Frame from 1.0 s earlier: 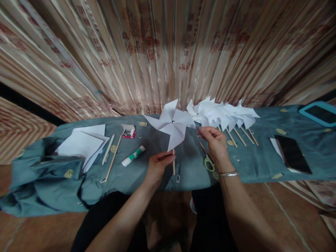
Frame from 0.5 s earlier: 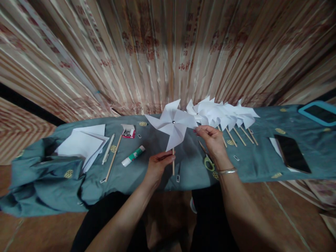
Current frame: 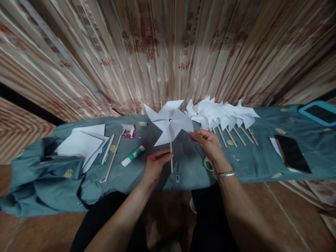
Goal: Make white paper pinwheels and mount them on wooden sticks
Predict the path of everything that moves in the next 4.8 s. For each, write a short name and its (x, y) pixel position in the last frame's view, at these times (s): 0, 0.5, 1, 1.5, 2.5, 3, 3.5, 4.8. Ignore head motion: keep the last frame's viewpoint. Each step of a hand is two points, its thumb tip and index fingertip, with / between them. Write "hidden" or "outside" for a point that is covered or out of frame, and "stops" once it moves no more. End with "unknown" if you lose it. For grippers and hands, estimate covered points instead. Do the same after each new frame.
white paper pinwheel on a wooden stick: (170, 122) (175, 123) (172, 122) (173, 123) (170, 121) (167, 118) (166, 118) (179, 125)
left hand: (175, 154)/(172, 150) (177, 156)/(174, 152) (176, 154)/(173, 152) (177, 155)/(174, 151) (175, 155)/(172, 151) (172, 152)/(169, 148) (172, 155)/(169, 151) (178, 160)/(175, 157)
right hand: (190, 133)/(190, 137) (192, 131)/(194, 133) (185, 138)/(189, 143) (179, 143)/(180, 148) (194, 138)/(193, 144) (165, 165)/(169, 170) (166, 164)/(169, 169) (194, 132)/(196, 136)

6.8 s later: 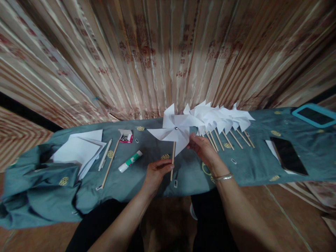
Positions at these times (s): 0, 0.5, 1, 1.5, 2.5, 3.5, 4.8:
white paper pinwheel on a wooden stick: (176, 130) (176, 130) (175, 129) (175, 129) (183, 134) (178, 131) (176, 129)
right hand: (190, 135)/(186, 142) (187, 137)/(187, 142) (184, 139)/(185, 146) (179, 144)/(177, 149) (199, 130)/(198, 133) (191, 136)/(190, 139) (180, 141)/(182, 148)

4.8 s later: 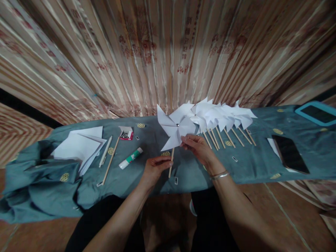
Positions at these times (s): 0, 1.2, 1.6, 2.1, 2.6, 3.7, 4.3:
white paper pinwheel on a wooden stick: (177, 126) (178, 128) (178, 127) (178, 127) (177, 126) (174, 123) (189, 113)
right hand: (181, 138)/(183, 145) (195, 132)/(195, 136) (193, 133)/(192, 136) (191, 135)/(190, 137) (186, 137)/(187, 141) (171, 147)/(172, 148) (185, 136)/(187, 143)

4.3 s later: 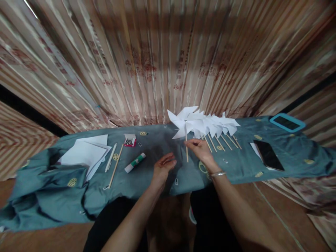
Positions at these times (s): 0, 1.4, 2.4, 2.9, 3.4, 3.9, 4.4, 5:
square white paper sheet: (86, 154) (86, 154) (86, 154) (86, 154) (86, 154) (83, 156) (84, 156) (78, 151)
white and green glue stick: (135, 162) (135, 162) (135, 162) (135, 162) (130, 163) (125, 164) (114, 164) (111, 164)
bare wooden stick: (116, 165) (116, 165) (116, 165) (116, 165) (116, 165) (116, 160) (111, 159) (111, 158)
left hand: (178, 161)/(173, 154) (177, 161)/(174, 154) (159, 165)/(158, 159) (152, 166)/(154, 163) (131, 168)/(137, 161) (118, 172)/(122, 163) (109, 172)/(112, 162) (108, 170)/(109, 162)
right hand: (184, 141)/(185, 147) (187, 136)/(189, 138) (174, 142)/(175, 143) unknown

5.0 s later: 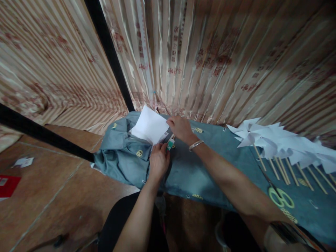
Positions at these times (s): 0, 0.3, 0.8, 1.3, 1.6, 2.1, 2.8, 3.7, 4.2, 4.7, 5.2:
square white paper sheet: (150, 125) (186, 115) (228, 156) (223, 159) (221, 160) (223, 163) (225, 169) (214, 167) (214, 167) (216, 169) (218, 169)
bare wooden stick: (171, 142) (171, 141) (172, 141) (170, 137) (172, 138) (169, 149) stops
left hand: (167, 151)/(168, 144) (167, 148)/(167, 142) (172, 149)/(172, 142) (171, 147)/(169, 140) (175, 148)/(171, 137) (214, 181)/(216, 172) (217, 183)/(219, 169) (222, 205)/(222, 183) (221, 205)/(223, 184) (219, 202)/(221, 182) (195, 205)/(206, 190)
right hand: (169, 121)/(168, 125) (207, 125)/(205, 128) (250, 171)/(247, 172) (244, 171)/(240, 173) (238, 173)/(234, 171) (241, 183)/(241, 193) (232, 169)/(230, 168) (218, 161)/(217, 161) (218, 160)/(217, 161) (220, 171)/(225, 159) (238, 169)/(241, 160)

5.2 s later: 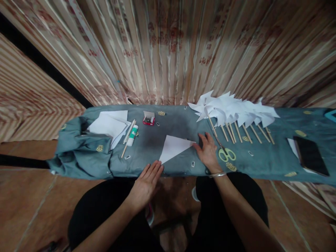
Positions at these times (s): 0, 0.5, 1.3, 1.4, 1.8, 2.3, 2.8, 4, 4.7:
square white paper sheet: (174, 147) (173, 148) (175, 148) (176, 146) (177, 136) (178, 141) (175, 143) (178, 148) (174, 154)
left hand: (157, 182)/(165, 167) (155, 184)/(163, 168) (153, 184)/(163, 169) (157, 184)/(163, 167) (181, 162)/(193, 151) (173, 154)/(176, 140) (168, 145)/(168, 132) (167, 160)/(175, 157) (164, 167)/(168, 163)
right hand: (194, 143)/(198, 135) (199, 144)/(196, 135) (194, 145)/(193, 145) (197, 142)/(196, 143) (196, 152)/(195, 153) (192, 155)/(193, 159) (189, 156)/(190, 159) (187, 152)/(196, 140) (189, 161)/(183, 159)

